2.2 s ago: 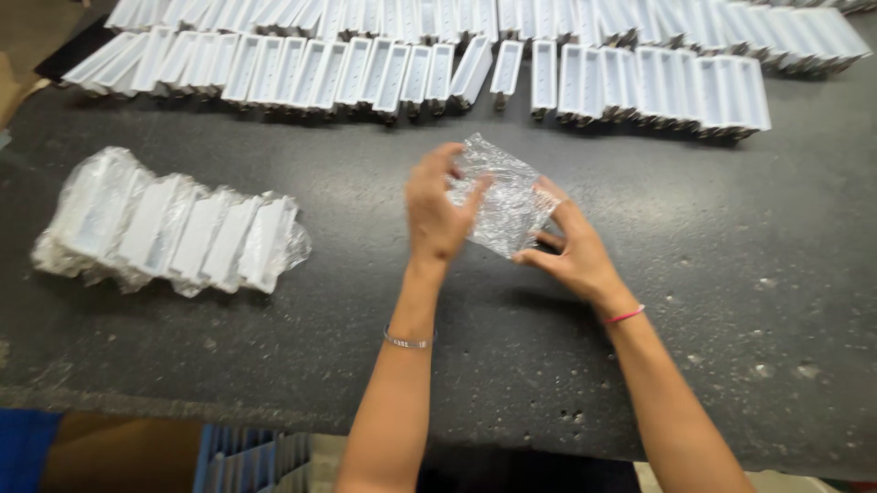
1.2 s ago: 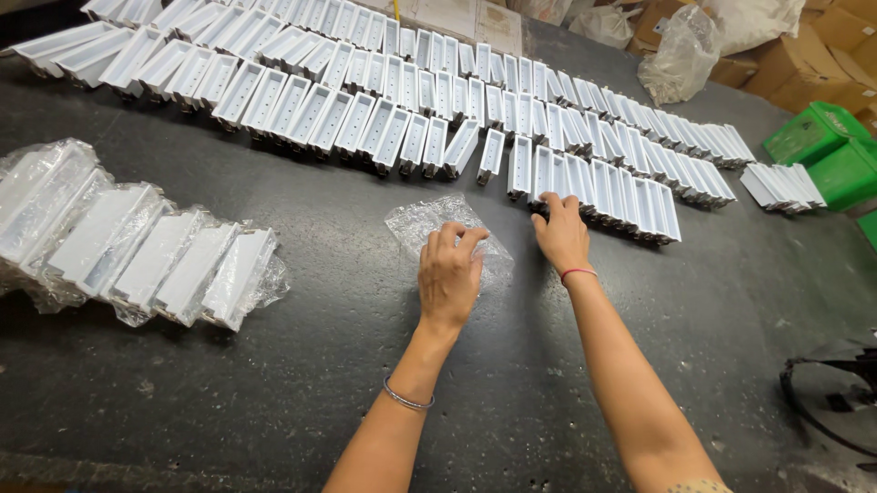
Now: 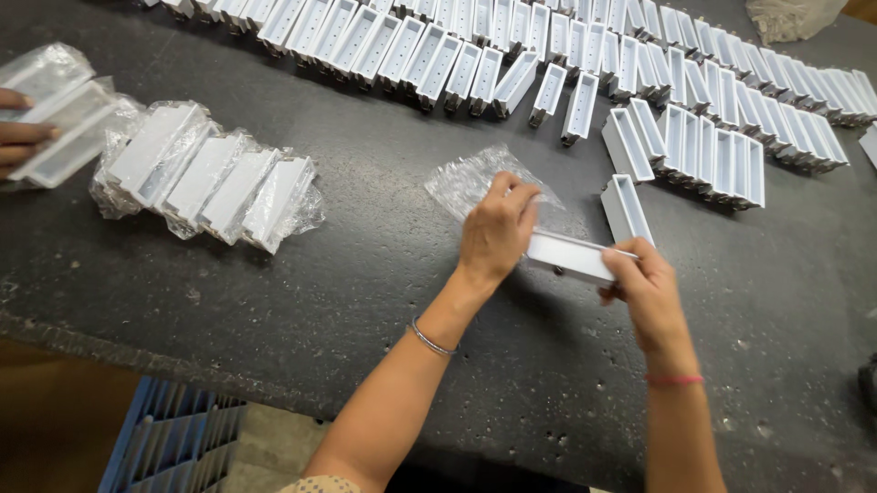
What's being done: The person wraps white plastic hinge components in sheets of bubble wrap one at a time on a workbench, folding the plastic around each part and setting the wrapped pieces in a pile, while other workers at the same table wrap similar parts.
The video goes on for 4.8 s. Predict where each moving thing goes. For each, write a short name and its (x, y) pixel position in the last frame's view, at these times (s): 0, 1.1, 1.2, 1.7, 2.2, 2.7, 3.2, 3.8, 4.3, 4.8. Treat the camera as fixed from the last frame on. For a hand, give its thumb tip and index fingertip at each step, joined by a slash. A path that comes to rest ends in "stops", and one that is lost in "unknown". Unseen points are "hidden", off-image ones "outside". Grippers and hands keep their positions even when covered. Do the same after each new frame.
clear plastic wrap bag: (486, 192) (509, 219) (507, 216) (499, 243) (511, 330) (523, 314) (528, 261) (501, 289) (552, 235) (530, 272)
white plastic hinge component: (573, 256) (518, 218) (514, 215) (507, 232) (525, 334) (536, 312) (551, 275) (537, 307) (572, 258) (546, 285)
left hand: (533, 204)/(536, 193) (575, 256)/(591, 241) (573, 250)/(587, 233) (582, 259)/(598, 228) (531, 321)/(532, 254) (556, 275)/(547, 271) (514, 193)/(499, 193) (496, 217)/(510, 204) (542, 275)/(533, 232) (532, 224)/(520, 213)
right hand: (616, 255)/(611, 263) (557, 266)/(552, 262) (563, 276)/(553, 266) (548, 288)/(538, 262) (558, 318)/(537, 305) (589, 241)/(588, 225) (555, 259)/(543, 243) (535, 283)/(518, 264) (582, 242)/(571, 229) (544, 265)/(530, 244)

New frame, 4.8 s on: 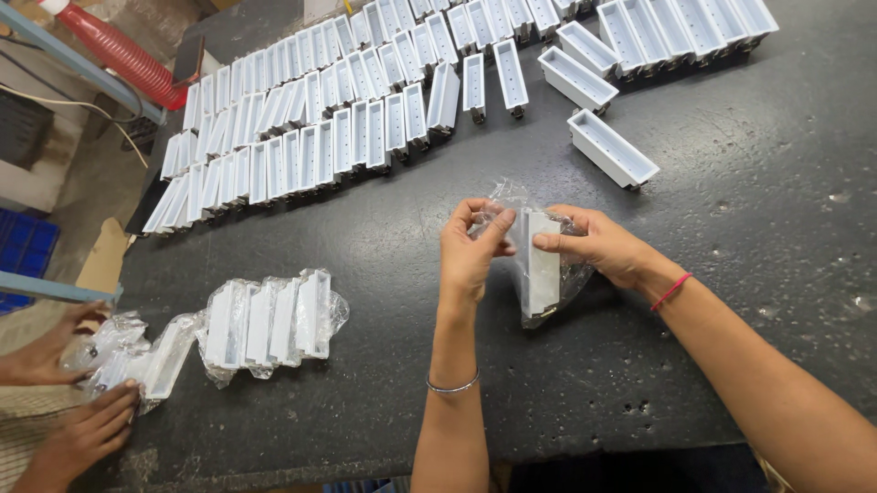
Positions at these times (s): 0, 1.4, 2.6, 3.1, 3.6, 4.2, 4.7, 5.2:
clear plastic wrap bag: (537, 253) (528, 236) (554, 228) (548, 228) (558, 225) (337, 307) (324, 317) (324, 317)
white plastic hinge component: (541, 264) (528, 243) (551, 232) (544, 232) (559, 227) (337, 307) (324, 317) (324, 317)
left hand: (510, 214)/(498, 208) (534, 224)/(510, 199) (554, 231)/(557, 201) (555, 232)/(552, 207) (567, 244)/(549, 203) (379, 270)/(352, 255) (370, 260)/(335, 229) (527, 216)/(502, 197)
right hand: (541, 242)/(528, 226) (565, 201)/(548, 189) (560, 201)/(547, 201) (550, 227)/(542, 211) (564, 220)/(559, 203) (572, 218)/(561, 202) (607, 169)/(604, 155) (620, 169)/(636, 129)

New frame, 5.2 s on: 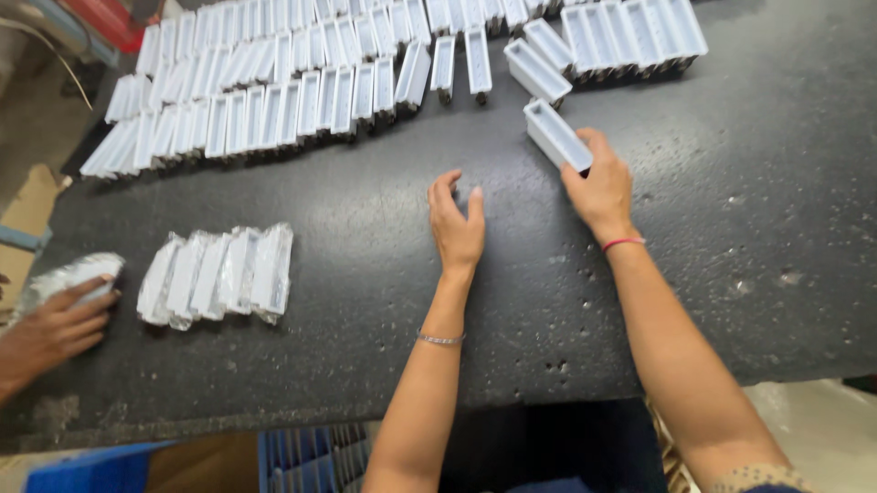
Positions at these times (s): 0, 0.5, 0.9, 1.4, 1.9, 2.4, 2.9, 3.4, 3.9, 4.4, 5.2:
white plastic hinge component: (558, 136) (556, 228) (564, 251) stops
clear plastic wrap bag: hidden hidden hidden hidden hidden outside (500, 171) (467, 165) (481, 203) (526, 216) (526, 136)
left hand: (477, 191)/(456, 171) (474, 191)/(459, 173) (480, 203)/(484, 196) (460, 211)/(470, 204) (463, 212)/(473, 205) (471, 198)/(474, 189) (467, 183)/(469, 147) (433, 163)/(437, 161) (451, 197)/(442, 167) (484, 162)/(495, 176) (542, 199)/(554, 205)
right hand: (561, 155)/(577, 121) (564, 264)/(583, 227) (768, 316)/(785, 295) (721, 461)/(738, 465) (659, 410)/(670, 407) outside (531, 166)/(532, 150) (536, 147)/(544, 137) (525, 150)/(512, 139) (525, 179)/(509, 153) (545, 171)/(537, 129)

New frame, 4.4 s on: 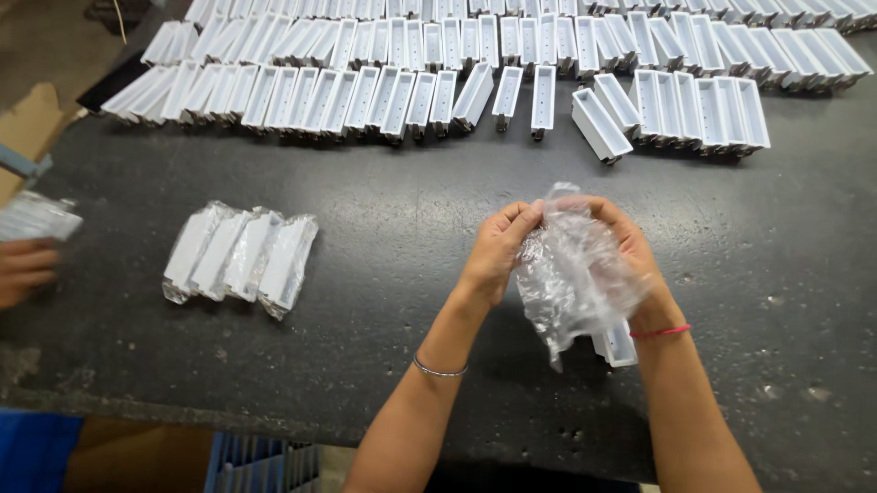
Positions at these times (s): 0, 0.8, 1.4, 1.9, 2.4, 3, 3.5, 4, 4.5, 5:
white plastic hinge component: (612, 333) (612, 333) (612, 333) (612, 333) (612, 333) (612, 333) (612, 333) (595, 253) (558, 245) (555, 235)
clear plastic wrap bag: (569, 274) (590, 194) (660, 228) (571, 249) (514, 211) (506, 206) (473, 222) (468, 216) (479, 220) (475, 218)
left hand: (536, 207)/(543, 224) (586, 259)/(596, 268) (618, 303)/(598, 328) (522, 214)/(521, 215) (448, 184)/(445, 193) (442, 209)/(444, 167) (530, 234)/(514, 187) (513, 217)/(507, 187) (531, 220)/(524, 196) (524, 213)/(521, 192)
right hand: (581, 239)/(567, 207) (609, 239)/(610, 194) (600, 217)/(644, 180) (517, 292)/(528, 215) (527, 284)/(537, 197) (550, 250)/(550, 244) (565, 247)/(569, 227) (612, 232)/(613, 213) (564, 233)/(568, 220) (565, 253)/(580, 226)

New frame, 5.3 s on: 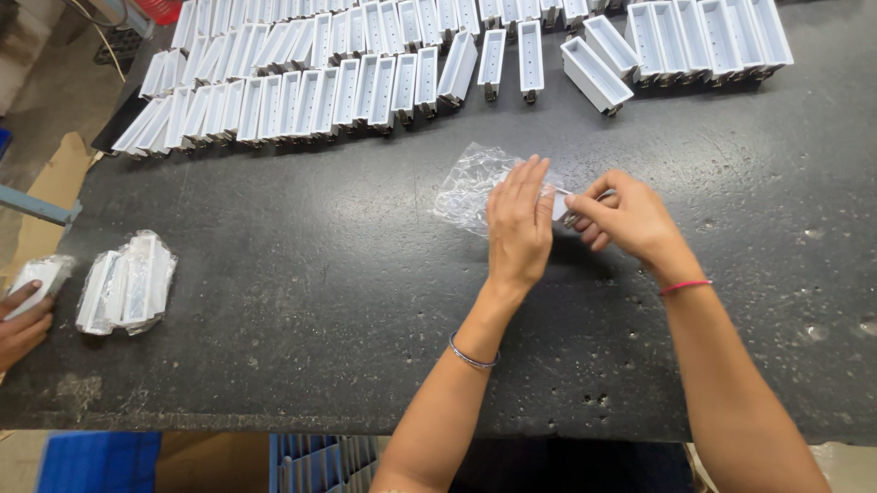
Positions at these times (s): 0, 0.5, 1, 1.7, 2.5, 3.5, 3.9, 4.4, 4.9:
white plastic hinge component: (545, 203) (510, 190) (487, 199) (526, 300) (536, 261) (556, 207) (539, 226) (542, 263) (562, 217)
clear plastic wrap bag: (485, 190) (492, 198) (486, 200) (519, 293) (529, 255) (549, 183) (538, 200) (530, 246) (552, 191)
left hand: (548, 191)/(544, 162) (562, 195)/(561, 167) (559, 191)/(558, 165) (528, 263)/(512, 209) (525, 202)/(526, 198) (516, 191)/(507, 163) (467, 152)/(469, 163) (509, 183)/(509, 174) (431, 162)/(434, 160)
right hand: (573, 199)/(584, 203) (565, 199)/(569, 192) (554, 250)/(539, 215) (556, 266)/(541, 261) (576, 184)/(559, 168) (590, 169)/(568, 157) (575, 182)/(554, 166) (554, 213)/(531, 202) (596, 172)/(569, 160)

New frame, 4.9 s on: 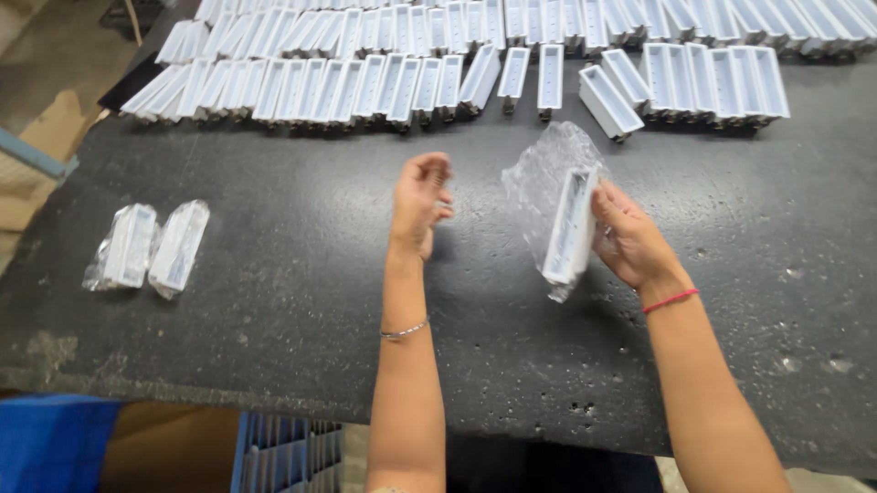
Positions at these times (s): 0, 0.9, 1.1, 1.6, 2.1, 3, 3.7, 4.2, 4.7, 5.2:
white plastic hinge component: (571, 227) (546, 236) (542, 241) (522, 245) (528, 247) (522, 248) (539, 225) (551, 226) stops
clear plastic wrap bag: (556, 205) (547, 218) (545, 220) (538, 224) (543, 231) (538, 235) (548, 225) (557, 225) stops
left hand: (446, 162)/(447, 162) (538, 208)/(541, 187) (540, 209)/(541, 192) (543, 212)/(540, 180) (549, 231)/(544, 190) (546, 224)/(539, 200) (553, 227)/(543, 193) (549, 232)/(570, 204) (550, 232)/(575, 212) (552, 230)/(567, 211)
right hand: (601, 192)/(576, 178) (567, 206)/(551, 189) (562, 209)/(546, 194) (548, 220)/(550, 191) (586, 198)/(582, 177) (580, 209)/(565, 195) (569, 209)/(559, 188) (566, 199)/(563, 190) (571, 211)/(558, 200) (573, 222)/(557, 202)

